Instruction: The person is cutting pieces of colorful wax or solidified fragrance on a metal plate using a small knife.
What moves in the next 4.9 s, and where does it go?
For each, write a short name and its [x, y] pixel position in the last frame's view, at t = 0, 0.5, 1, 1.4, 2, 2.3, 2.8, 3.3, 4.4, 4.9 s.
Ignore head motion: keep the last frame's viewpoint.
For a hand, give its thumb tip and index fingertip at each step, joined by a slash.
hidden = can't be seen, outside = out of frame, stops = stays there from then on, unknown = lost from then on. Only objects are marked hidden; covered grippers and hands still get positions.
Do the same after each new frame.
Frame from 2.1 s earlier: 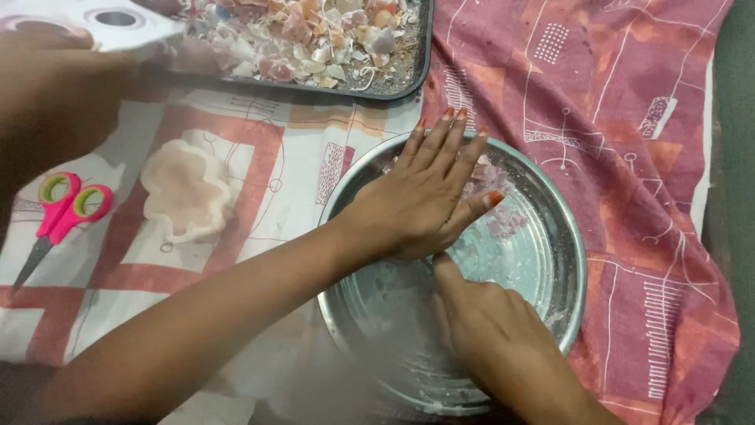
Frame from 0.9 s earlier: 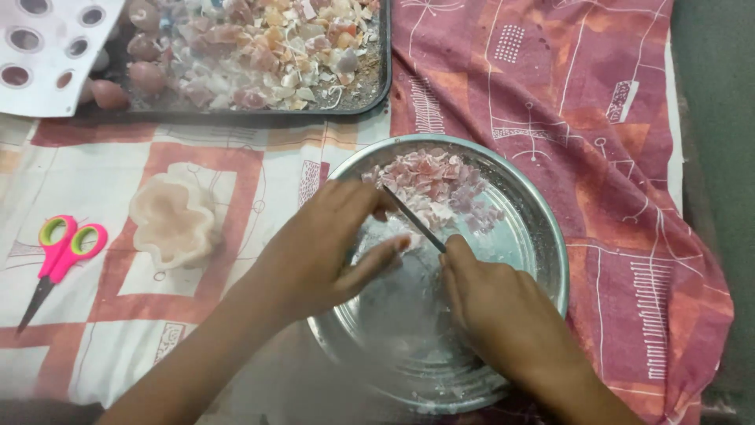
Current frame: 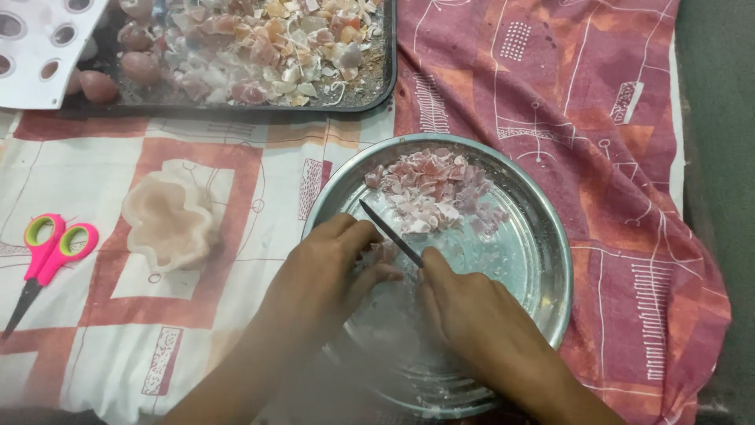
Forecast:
small dark-bladed knife: [396, 237] [405, 255] [405, 254] [401, 254] [428, 216] [419, 220] [409, 202] [409, 206] [416, 203] [415, 217]
small pink wax chunk: [382, 253] [379, 255] [390, 246] [399, 238] [412, 228] [409, 226] hidden hidden hidden hidden
left hand: [393, 265]/[375, 248] [453, 191]/[462, 131] [444, 190]/[454, 135] [438, 194]/[457, 137] [426, 275]/[400, 215] [406, 242]/[398, 218] [402, 246]/[398, 224] [401, 258]/[393, 236] [413, 249]/[383, 232] [402, 294]/[382, 287]
right hand: [426, 286]/[432, 271] [421, 285]/[430, 274] [425, 284]/[430, 272] [428, 299]/[436, 279] [457, 251]/[464, 239] [441, 248]/[450, 235] [446, 238]/[454, 222] [448, 243]/[457, 231] [452, 245]/[464, 232] [454, 255]/[468, 244]

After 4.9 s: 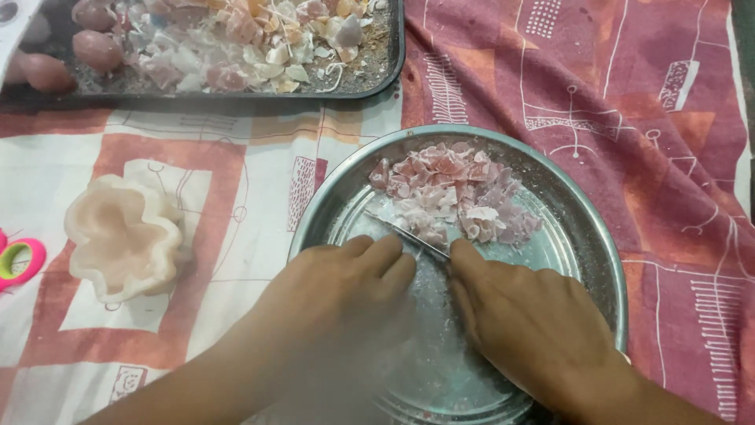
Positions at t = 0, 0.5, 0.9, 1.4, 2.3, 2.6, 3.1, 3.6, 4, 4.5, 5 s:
small dark-bladed knife: [412, 238] [421, 215] [413, 259] [431, 229] [416, 233] [414, 229] [411, 232] [411, 232] [400, 254] [394, 260] [414, 276]
left hand: [395, 332]/[372, 324] [447, 364]/[410, 338] [419, 321]/[396, 310] [417, 322]/[402, 293] [412, 301]/[399, 270] [383, 288]/[406, 249] [415, 293]/[396, 266] [403, 299]/[389, 262] [388, 314]/[401, 286] [379, 301]/[373, 283] [442, 353]/[402, 209]
right hand: [455, 282]/[471, 269] [461, 265]/[476, 247] [464, 296]/[467, 274] [477, 266]/[486, 252] [455, 279]/[468, 257] [461, 280]/[459, 232] [452, 280]/[459, 234] [459, 282]/[464, 246] [451, 303]/[467, 289] [444, 314]/[451, 290] [450, 319]/[456, 303]

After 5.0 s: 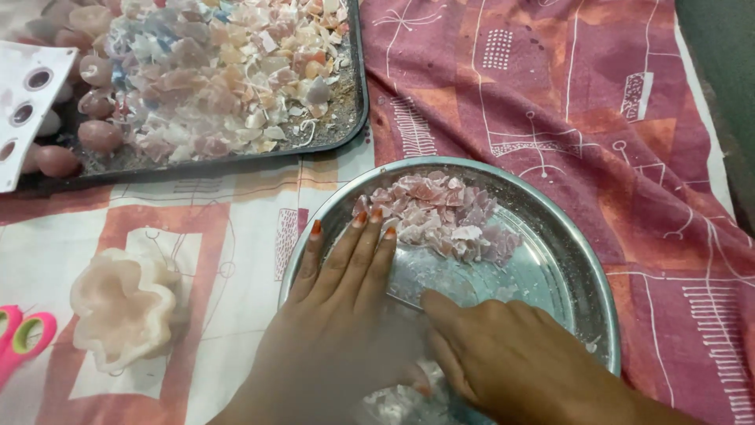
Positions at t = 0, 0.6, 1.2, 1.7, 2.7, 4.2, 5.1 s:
small dark-bladed knife: [399, 300] [398, 306] [397, 310] [405, 267] [393, 278] [409, 274] [392, 285]
left hand: [431, 374]/[377, 238] [408, 323]/[373, 242] [405, 324]/[367, 246] [403, 338]/[376, 254] [380, 365]/[392, 318] [398, 324]/[362, 261] [391, 330]/[395, 309]
right hand: [439, 339]/[445, 322] [432, 337]/[447, 338] [442, 337]/[452, 326] [458, 306]/[456, 272] [445, 329]/[447, 314] [464, 324]/[478, 310] [449, 342]/[456, 320]

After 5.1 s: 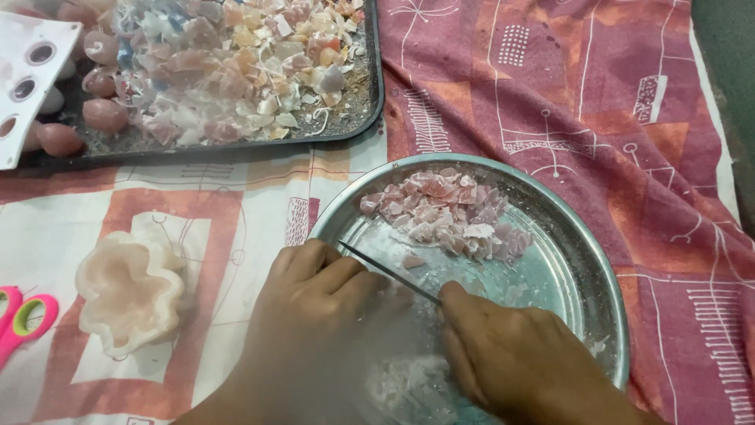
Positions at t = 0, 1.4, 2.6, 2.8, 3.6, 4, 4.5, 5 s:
small dark-bladed knife: [395, 276] [424, 300] [407, 259] [444, 207] [448, 204] [415, 254] [411, 269] [422, 286]
left hand: [393, 319]/[397, 299] [447, 205]/[442, 135] [402, 227]/[377, 209] [418, 304]/[380, 275] [400, 272]/[420, 250] [414, 299]/[398, 293] [408, 299]/[366, 246] [466, 206]/[436, 146]
right hand: [450, 335]/[457, 314] [451, 336]/[460, 319] [455, 303]/[458, 303] [476, 259]/[486, 268] [480, 258]/[490, 265] [462, 304]/[461, 281] [454, 308]/[464, 303] [450, 314]/[460, 307]

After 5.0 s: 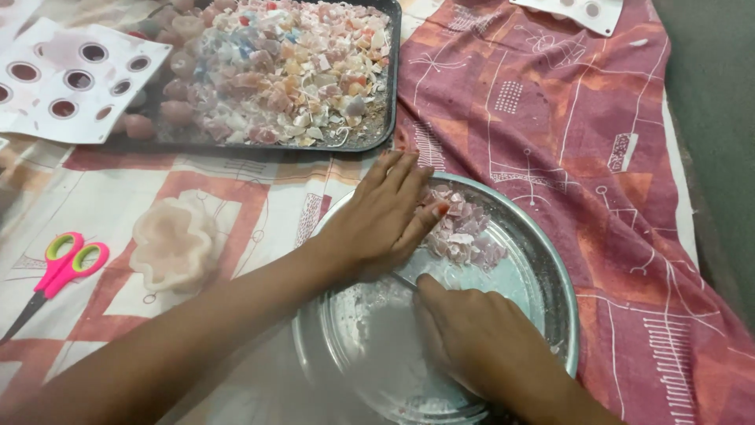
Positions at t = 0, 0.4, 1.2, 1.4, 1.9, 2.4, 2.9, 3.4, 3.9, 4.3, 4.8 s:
small dark-bladed knife: [401, 280] [401, 288] [394, 281] [395, 260] [393, 272] [397, 243] [389, 247] stops
left hand: [442, 210]/[425, 165] [427, 213]/[420, 165] [421, 205]/[425, 169] [400, 162]/[423, 156] [296, 144]/[345, 146] [295, 146]/[346, 152] [327, 173]/[331, 162] [125, 215]/[129, 198] [145, 212]/[148, 196] [147, 210]/[154, 197] [123, 209]/[160, 197]
right hand: [424, 308]/[434, 304] [423, 319]/[431, 309] [423, 319]/[433, 309] [428, 296]/[438, 293] [437, 295]/[451, 296] [433, 272]/[448, 274] [421, 279]/[435, 284] [414, 281]/[433, 280] stops

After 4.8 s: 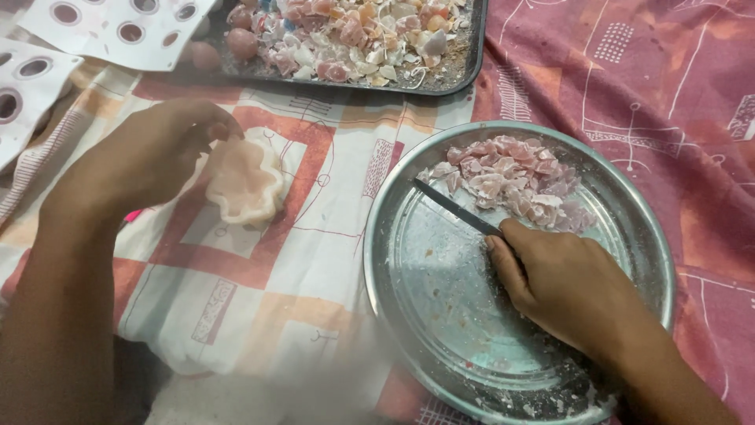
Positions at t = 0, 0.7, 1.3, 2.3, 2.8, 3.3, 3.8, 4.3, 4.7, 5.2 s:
small dark-bladed knife: [458, 209] [458, 210] [459, 213] [455, 213] [454, 212] [451, 213] [448, 213] [443, 220] [443, 213] [502, 139]
left hand: [196, 142]/[229, 133] [234, 148]/[229, 138] [234, 150]/[213, 118] [224, 169]/[230, 147] [207, 148]/[226, 147] [177, 99]/[167, 72] [174, 19]/[158, 2] outside unknown
right hand: [486, 246]/[504, 248] [487, 247]/[505, 249] [486, 249]/[506, 252] [482, 249]/[499, 253] [483, 248]/[499, 251] [480, 251]/[496, 254] [476, 248]/[494, 252] [479, 258]/[498, 263] [479, 250]/[498, 255] [532, 202]/[542, 210]

